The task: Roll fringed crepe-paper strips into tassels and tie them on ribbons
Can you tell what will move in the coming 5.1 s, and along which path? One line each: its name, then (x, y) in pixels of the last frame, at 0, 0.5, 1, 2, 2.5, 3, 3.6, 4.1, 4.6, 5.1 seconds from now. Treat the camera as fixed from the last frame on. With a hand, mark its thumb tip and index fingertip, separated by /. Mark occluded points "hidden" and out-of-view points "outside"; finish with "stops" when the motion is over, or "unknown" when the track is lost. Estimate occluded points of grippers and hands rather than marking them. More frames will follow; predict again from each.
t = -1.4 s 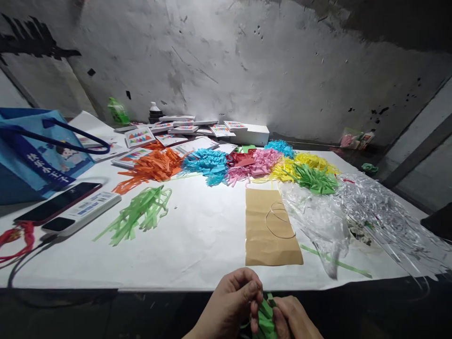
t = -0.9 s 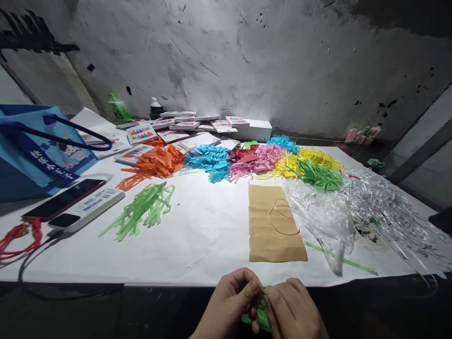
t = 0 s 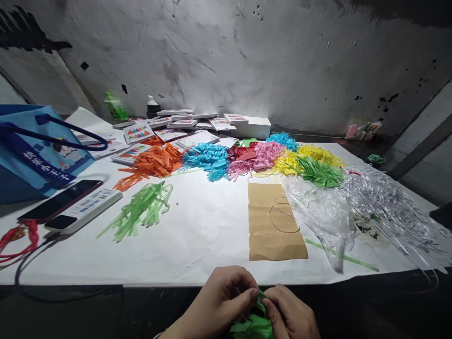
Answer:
green crepe-paper tassel: (254, 322) (255, 323) (254, 317) (161, 237) (122, 205) stops
stack of yellow fringed crepe paper: (289, 163) (289, 163) (289, 163) (289, 163) (289, 163) (290, 157) (280, 145) (244, 230) (238, 245) (236, 245)
left hand: (260, 290)/(256, 304) (250, 300)/(252, 309) (242, 301)/(248, 306) unknown
right hand: (268, 302)/(263, 314) (265, 306)/(259, 315) (257, 301)/(251, 301) unknown

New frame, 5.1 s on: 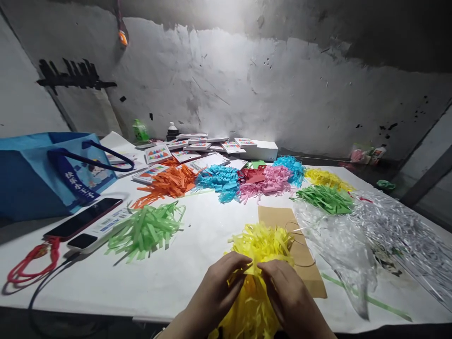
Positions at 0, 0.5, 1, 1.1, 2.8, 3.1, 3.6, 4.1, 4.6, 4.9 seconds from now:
stack of yellow fringed crepe paper: (257, 275) (257, 277) (256, 277) (256, 277) (230, 211) (282, 166) (296, 186) stops
yellow fringed crepe-paper strip: hidden hidden hidden hidden hidden hidden hidden (298, 269) (279, 286) (323, 264)
left hand: (242, 272)/(252, 267) (243, 268)/(253, 269) (247, 267)/(256, 267) (246, 267)/(256, 267) (219, 176)/(226, 177) (295, 156)/(293, 153) (337, 255)/(349, 235) (297, 266)/(291, 227) (272, 280)/(301, 318) (275, 297)/(284, 296)
right hand: (266, 281)/(256, 267) (270, 272)/(270, 281) (268, 290)/(260, 277) (270, 283)/(261, 280) unknown

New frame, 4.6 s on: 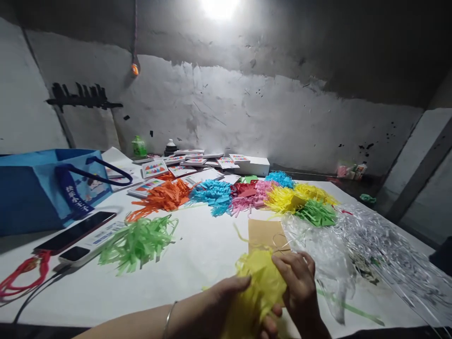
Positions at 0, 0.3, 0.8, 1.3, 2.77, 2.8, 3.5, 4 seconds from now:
yellow fringed crepe-paper strip: (258, 287) (296, 266) (229, 290) (232, 286) (230, 280) (230, 280) (220, 279) (226, 286)
left hand: (250, 277)/(274, 313) (253, 295)/(263, 297) (209, 312)/(218, 286) (225, 326)/(236, 313) (218, 271)/(216, 282) (218, 272)/(216, 282) (205, 265)/(208, 271) (220, 295)/(217, 302)
right hand: (290, 270)/(274, 259) (331, 265)/(321, 251) (243, 314)/(238, 302) (267, 303)/(264, 292) (252, 272)/(248, 256) (256, 268)/(254, 251) (234, 284)/(228, 280) (236, 295)/(229, 292)

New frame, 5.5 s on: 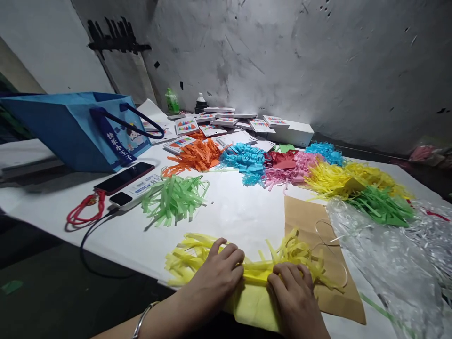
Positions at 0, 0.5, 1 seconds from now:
right hand: (276, 282)/(269, 283) (275, 274)/(271, 282) (274, 269)/(270, 275)

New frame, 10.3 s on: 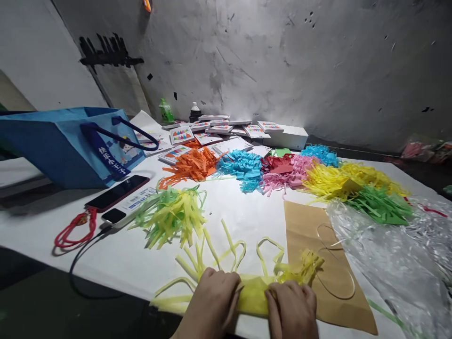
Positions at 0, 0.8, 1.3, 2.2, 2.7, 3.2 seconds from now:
yellow fringed crepe-paper strip: (253, 295) (261, 314) (253, 315) (250, 323) (260, 321) (266, 319)
left hand: (235, 285)/(238, 298) (247, 318)/(254, 328) (232, 306)/(232, 321) (236, 315)/(243, 327) (231, 318)/(246, 322) (235, 306)/(246, 315)

